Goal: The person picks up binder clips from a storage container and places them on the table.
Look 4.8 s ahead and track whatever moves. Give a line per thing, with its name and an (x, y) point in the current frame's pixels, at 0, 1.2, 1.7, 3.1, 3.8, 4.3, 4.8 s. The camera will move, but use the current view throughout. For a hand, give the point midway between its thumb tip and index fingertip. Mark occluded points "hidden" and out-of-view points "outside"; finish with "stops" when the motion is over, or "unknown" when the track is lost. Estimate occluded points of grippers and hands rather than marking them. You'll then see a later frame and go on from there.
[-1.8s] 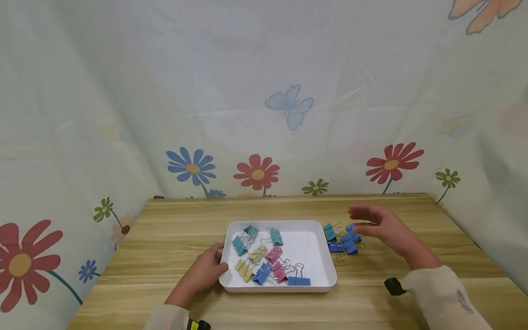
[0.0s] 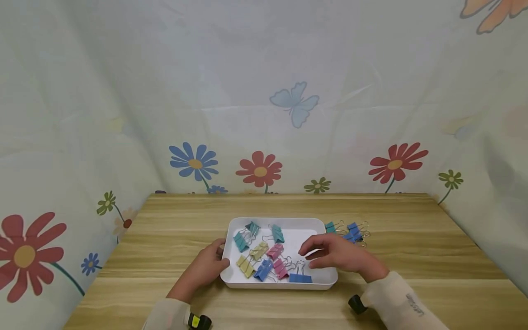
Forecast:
blue binder clip: (300, 278) (304, 279) (300, 272) (346, 246) (341, 266) stops
right hand: (308, 256) (302, 266) (305, 260) (358, 236) (349, 252) (346, 251) (344, 250)

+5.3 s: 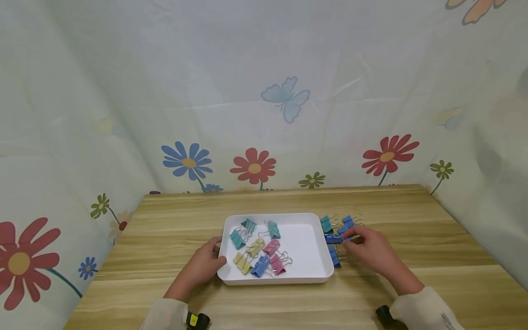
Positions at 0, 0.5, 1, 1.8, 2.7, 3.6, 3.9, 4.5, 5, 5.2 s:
pink binder clip: (277, 264) (277, 264) (277, 264) (277, 264) (277, 264) (279, 266) (280, 268) (284, 262) (299, 246) (307, 242)
right hand: (344, 237) (337, 232) (318, 232) (301, 239) (287, 250) (285, 256) (286, 259) (292, 252) (309, 240) (318, 235)

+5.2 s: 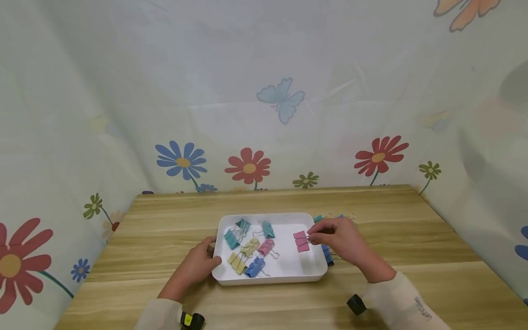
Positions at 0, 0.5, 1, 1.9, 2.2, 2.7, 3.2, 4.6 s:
pink binder clip: (301, 241) (323, 237) (340, 238) (348, 250) stops
right hand: (312, 234) (332, 228) (348, 228) (354, 237) (354, 238) (352, 239) (351, 239) (343, 226)

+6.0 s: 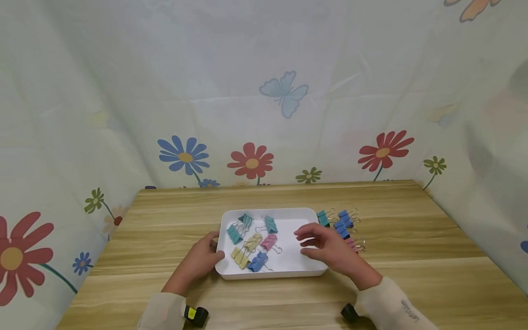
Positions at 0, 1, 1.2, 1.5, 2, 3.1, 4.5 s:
blue binder clip: (258, 262) (258, 262) (258, 262) (258, 262) (255, 264) (267, 262) (298, 239)
right hand: (301, 240) (275, 249) (270, 251) (266, 254) (263, 258) (276, 256) (311, 236)

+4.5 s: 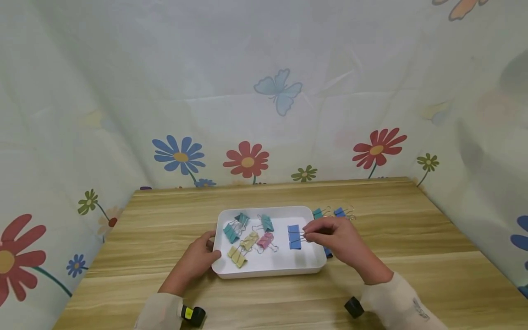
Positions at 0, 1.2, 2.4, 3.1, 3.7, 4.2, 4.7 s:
blue binder clip: (295, 237) (332, 244) (332, 267) stops
right hand: (308, 233) (344, 235) (341, 253) (339, 253) (343, 246) (343, 236) (335, 231)

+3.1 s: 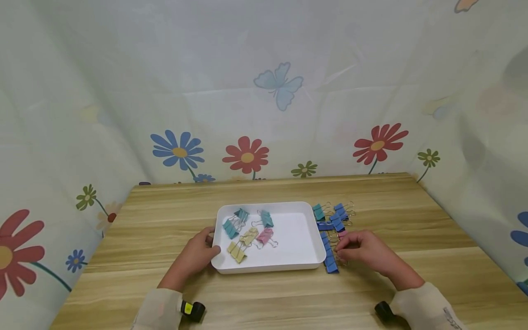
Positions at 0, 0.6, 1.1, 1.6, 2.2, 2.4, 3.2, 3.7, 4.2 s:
right hand: (339, 249) (342, 242) (343, 233) (335, 228) (319, 227) (312, 226) (293, 222) (282, 222) (272, 229)

